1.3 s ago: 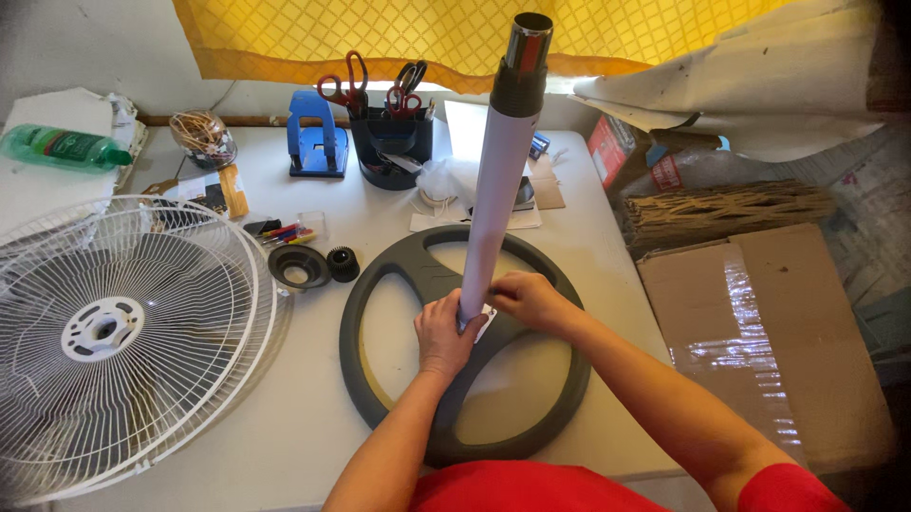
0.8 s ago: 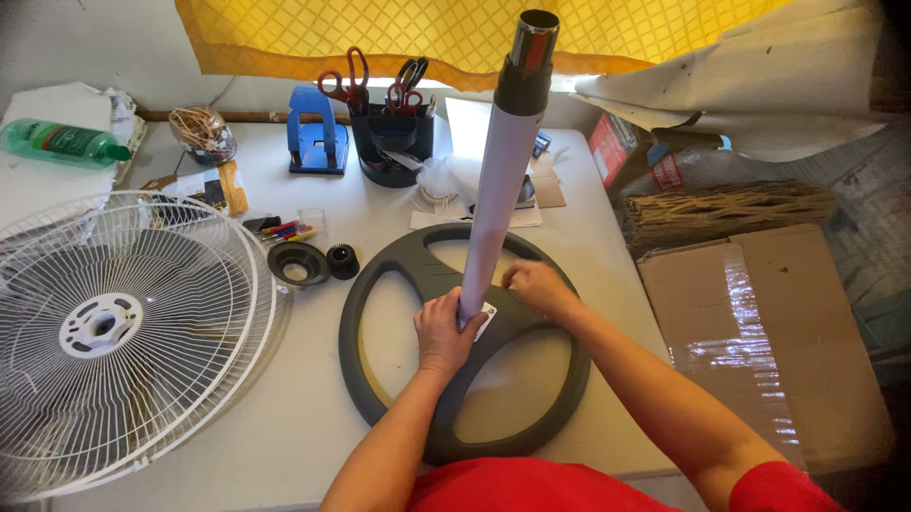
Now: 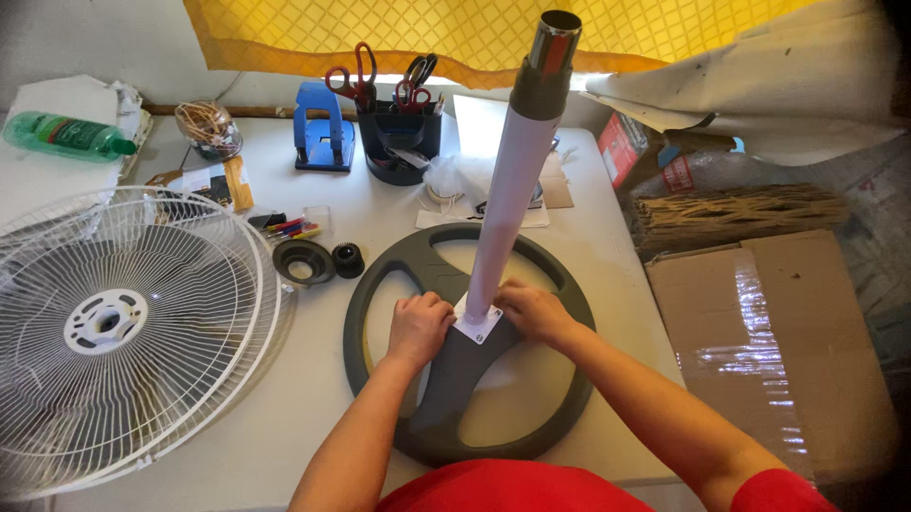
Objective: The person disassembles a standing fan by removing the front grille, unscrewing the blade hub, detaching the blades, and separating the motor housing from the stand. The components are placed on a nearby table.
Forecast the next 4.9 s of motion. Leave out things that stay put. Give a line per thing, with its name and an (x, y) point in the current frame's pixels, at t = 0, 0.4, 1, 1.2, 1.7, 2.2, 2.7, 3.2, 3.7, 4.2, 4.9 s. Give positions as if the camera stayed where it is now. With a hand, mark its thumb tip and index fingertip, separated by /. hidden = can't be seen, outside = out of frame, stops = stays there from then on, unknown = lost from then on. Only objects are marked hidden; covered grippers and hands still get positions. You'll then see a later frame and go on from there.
left hand: (454, 319)/(450, 315) (454, 315)/(447, 312) (457, 311)/(446, 310) (457, 312)/(445, 304) (452, 308)/(441, 308) (454, 319)/(449, 316) (453, 311)/(448, 308) (453, 314)/(443, 313) (451, 326)/(449, 319) (516, 383)/(513, 387) (474, 333)/(473, 332)

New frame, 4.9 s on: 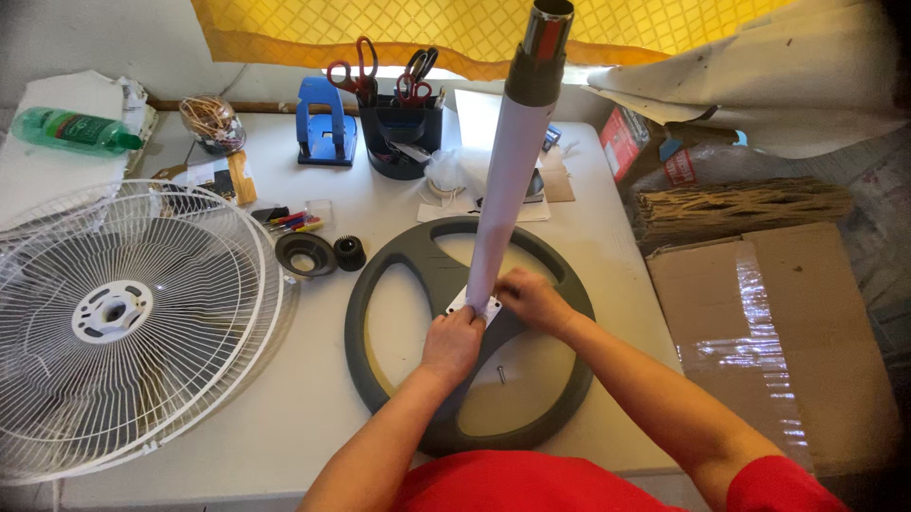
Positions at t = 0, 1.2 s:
small metal screw: (497, 293) (506, 372)
left hand: (476, 329)/(475, 328) (465, 308)/(458, 291)
right hand: (503, 296)/(498, 288) (482, 337)/(480, 326)

